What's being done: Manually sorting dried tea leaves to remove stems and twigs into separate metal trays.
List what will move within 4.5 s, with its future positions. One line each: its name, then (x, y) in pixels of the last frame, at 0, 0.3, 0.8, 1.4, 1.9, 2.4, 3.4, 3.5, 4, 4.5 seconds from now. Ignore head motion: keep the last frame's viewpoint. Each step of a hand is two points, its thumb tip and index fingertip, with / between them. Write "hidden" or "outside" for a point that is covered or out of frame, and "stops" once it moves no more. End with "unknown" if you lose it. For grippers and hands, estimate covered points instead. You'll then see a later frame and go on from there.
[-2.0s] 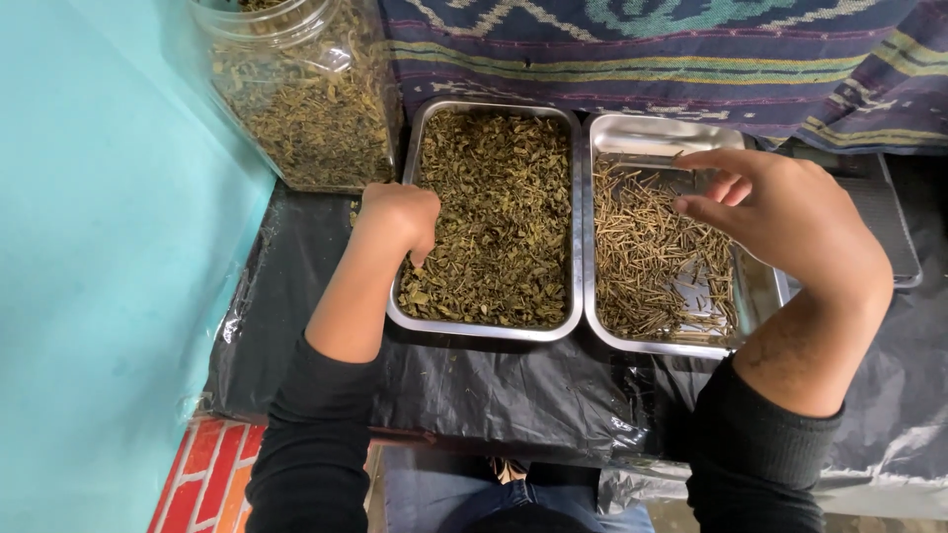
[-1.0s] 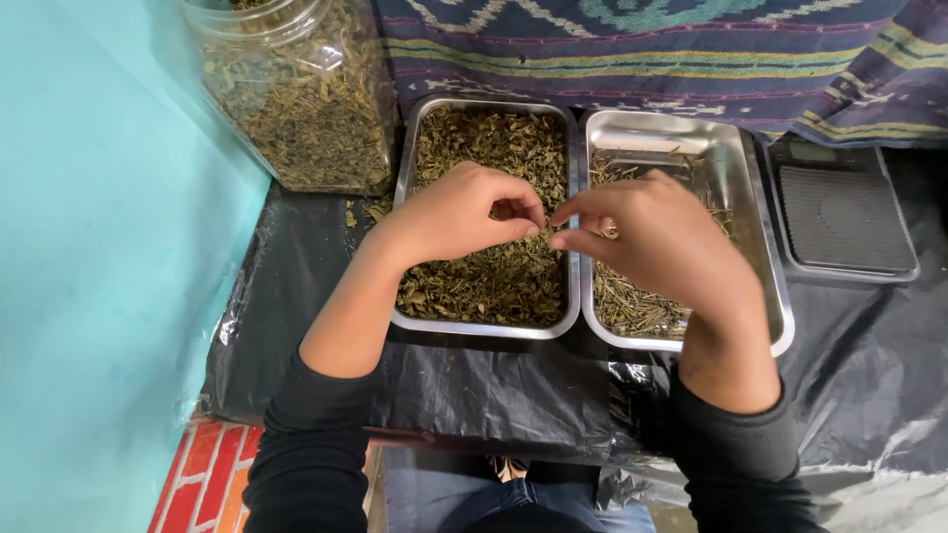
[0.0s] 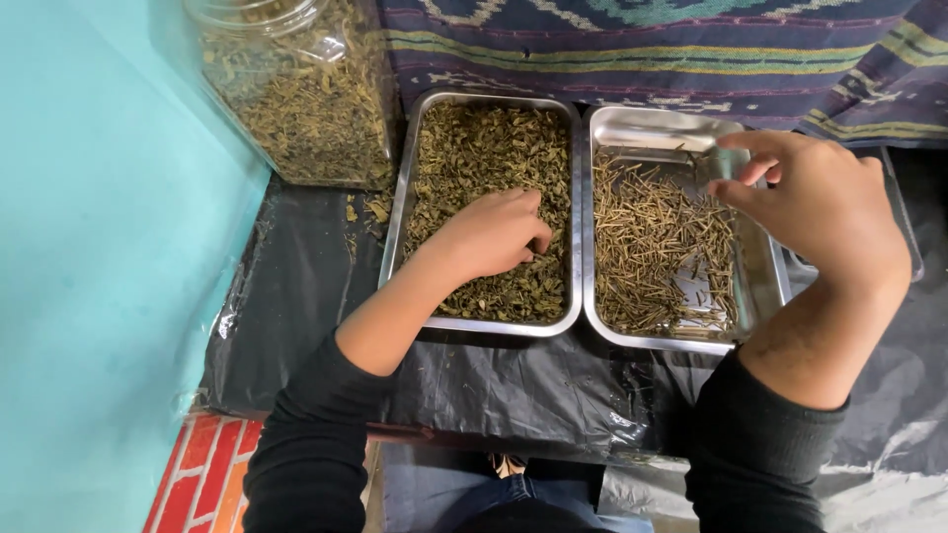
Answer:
thin dried tea stem: hidden hidden (536, 220) (604, 224) hidden hidden hidden hidden hidden hidden
thin dried tea stem: hidden hidden hidden hidden hidden hidden hidden hidden (517, 221) (541, 223)
left hand: (526, 264)/(539, 254) (498, 217)/(506, 227) (535, 218)/(539, 233) (506, 273)/(485, 277) (455, 268)/(446, 272) (546, 216)/(548, 220) (514, 243)/(496, 236) (510, 241)/(499, 242) (522, 221)/(514, 222) (543, 224)/(543, 231)
right hand: (711, 187)/(719, 151) (691, 189)/(696, 151) (602, 219)/(588, 187) (614, 230)/(610, 223) (692, 207)/(680, 169) (578, 233)/(583, 219) (673, 188)/(671, 162) (672, 186)/(665, 160) (659, 188)/(655, 159) (589, 217)/(573, 193)

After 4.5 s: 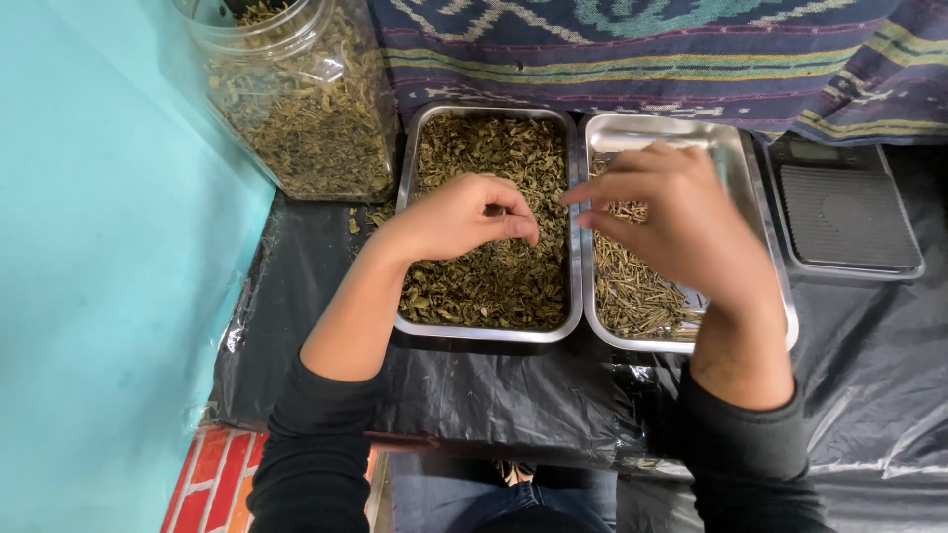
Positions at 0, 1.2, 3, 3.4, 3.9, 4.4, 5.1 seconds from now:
left hand: (538, 231)/(538, 238) (514, 226)/(535, 204) outside (449, 83)/(480, 79) (500, 249)/(515, 213) (470, 186)/(481, 175) (488, 243)/(486, 245)
right hand: (581, 223)/(566, 200) (683, 167)/(701, 146) (682, 169)/(690, 154) (684, 168)/(688, 155) (685, 170)/(688, 159) (697, 168)/(701, 153) (683, 172)/(689, 158)

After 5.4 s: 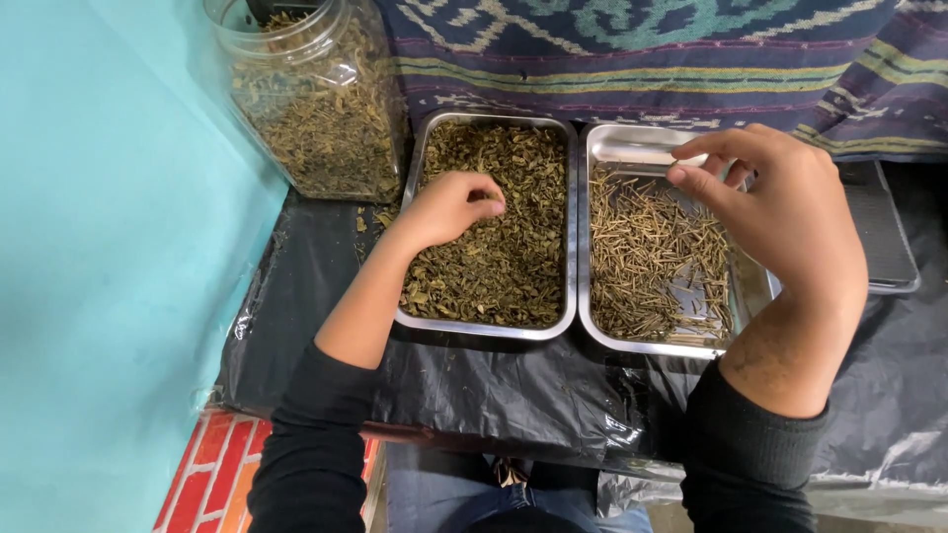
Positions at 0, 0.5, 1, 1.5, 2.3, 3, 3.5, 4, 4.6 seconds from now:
small clump of dried tea leaves: hidden (502, 246) (500, 209) hidden hidden hidden hidden hidden hidden
left hand: (502, 208)/(506, 211) (482, 270)/(513, 234) (499, 225)/(523, 207) (487, 267)/(499, 256) (493, 266)/(490, 269) (497, 228)/(489, 233) (485, 228)/(513, 216) (483, 264)/(480, 268) (508, 245)/(495, 243)
right hand: (670, 177)/(678, 163) (649, 191)/(658, 169) (659, 184)/(667, 162) (656, 188)/(664, 163) (651, 189)/(662, 164) (650, 189)/(661, 167) (646, 193)/(655, 170) (645, 194)/(651, 173) (625, 200)/(636, 176)

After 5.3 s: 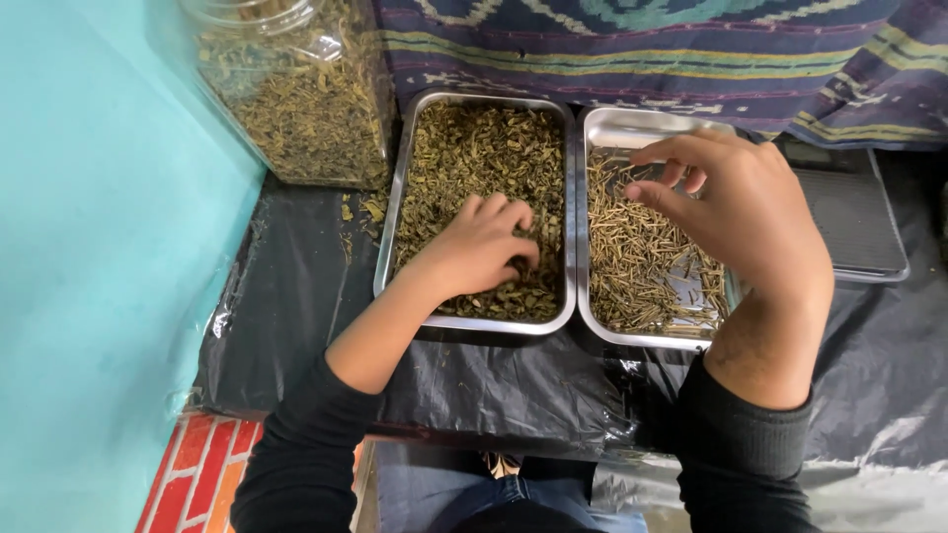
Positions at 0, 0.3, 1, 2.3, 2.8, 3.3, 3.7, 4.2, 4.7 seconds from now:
thin dried tea stem: hidden hidden hidden hidden hidden hidden hidden (560, 193) (596, 186)
left hand: (511, 278)/(533, 267) (454, 221)/(499, 206) (496, 237)/(501, 228) (513, 234)/(533, 214) (522, 228)/(538, 221) (522, 231)/(543, 225) (524, 231)/(533, 226) (555, 202)/(564, 182) (541, 190)/(555, 166)
right hand: (628, 194)/(638, 169) (638, 190)/(648, 166) (678, 176)/(685, 153) (675, 170)/(678, 156) (665, 174)/(668, 159) (672, 172)/(677, 154) (668, 176)/(675, 154) (572, 206)/(576, 191) (604, 195)/(601, 200)

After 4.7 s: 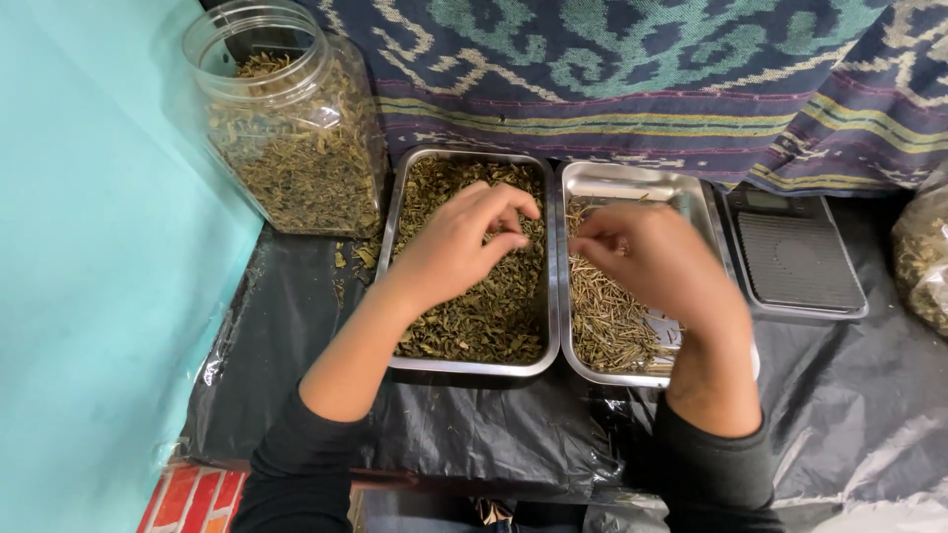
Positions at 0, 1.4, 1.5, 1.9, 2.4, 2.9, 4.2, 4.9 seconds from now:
pinch of dried tea leaves: hidden (472, 254) (465, 239) (427, 184) outside hidden hidden hidden
left hand: (522, 243)/(533, 223) (462, 257)/(476, 260) (466, 249)/(479, 251) (432, 195)/(446, 197) (251, 15)/(265, 4) (410, 149)/(441, 146) (468, 274)/(476, 267) (459, 244)/(481, 246)
right hand: (579, 248)/(577, 252) (641, 241)/(653, 222) (642, 242)/(653, 222) (643, 242)/(651, 223) (637, 247)/(644, 223) (634, 251)/(641, 226) (633, 257)/(636, 228) (624, 259)/(624, 230)

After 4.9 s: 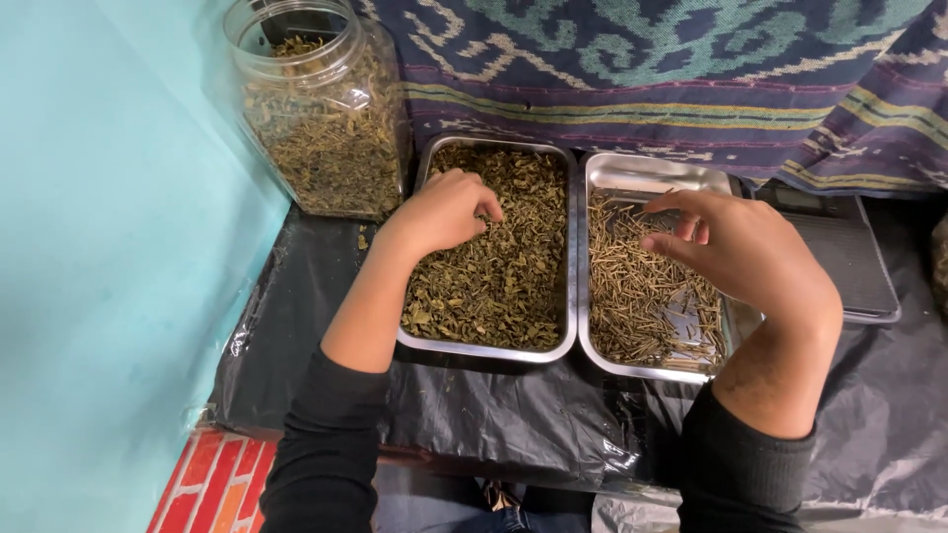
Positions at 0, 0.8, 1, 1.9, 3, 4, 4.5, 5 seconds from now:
thin dried tea stem: hidden hidden (526, 235) (618, 227) hidden hidden hidden hidden
thin dried tea stem: hidden hidden hidden hidden hidden hidden (534, 226) (556, 246)
left hand: (478, 227)/(500, 230) (491, 256)/(481, 267) (524, 241)/(525, 243) (532, 221)/(530, 228) (547, 214)/(548, 224) (513, 227)/(514, 213) (537, 228)/(532, 228) (559, 253)/(546, 246)
right hand: (645, 245)/(645, 217) (633, 248)/(639, 217) (633, 245)/(639, 220) (628, 232)/(629, 234) (566, 242)/(574, 237) (672, 217)/(688, 211) (649, 224)/(661, 210) (562, 242)/(558, 237)

